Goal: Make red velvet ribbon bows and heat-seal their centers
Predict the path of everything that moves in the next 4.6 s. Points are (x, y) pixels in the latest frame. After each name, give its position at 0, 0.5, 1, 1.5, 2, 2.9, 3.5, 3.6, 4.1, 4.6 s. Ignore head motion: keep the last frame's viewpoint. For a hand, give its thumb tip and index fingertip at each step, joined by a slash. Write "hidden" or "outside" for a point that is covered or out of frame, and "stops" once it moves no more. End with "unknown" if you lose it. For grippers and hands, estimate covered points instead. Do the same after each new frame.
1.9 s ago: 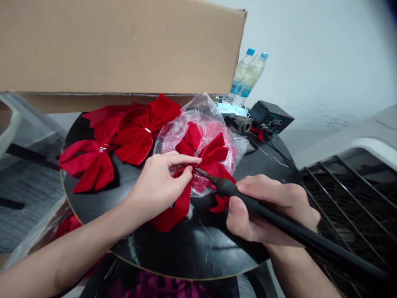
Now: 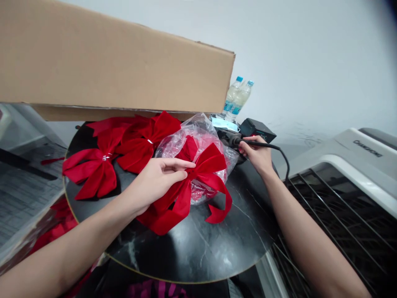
red velvet bow with wrapped center: (191, 172) (192, 174) (156, 182) outside (48, 267) hidden hidden hidden hidden hidden
red velvet bow with silver tie: (150, 142) (150, 142) (150, 142) (150, 142) (150, 142) (159, 107) (130, 150) (152, 163) (165, 166) (165, 166)
small red velvet strip: hidden hidden hidden hidden hidden hidden hidden (191, 144) (193, 131) (188, 140)
left hand: (192, 172)/(196, 165) (193, 173)/(197, 166) (144, 186)/(151, 163) outside (65, 241)/(62, 237) (60, 103)/(80, 92) (156, 131)/(154, 119) (163, 146)/(153, 135) (200, 129)/(194, 141) (191, 134)/(185, 136)
right hand: (240, 142)/(244, 140) (238, 140)/(238, 137) (241, 159)/(240, 160) (245, 186)/(247, 184) (238, 176)/(241, 178) (173, 92)/(161, 92) (192, 138)/(188, 136) (191, 151)/(192, 148) (202, 140)/(196, 137) (201, 147)/(191, 141)

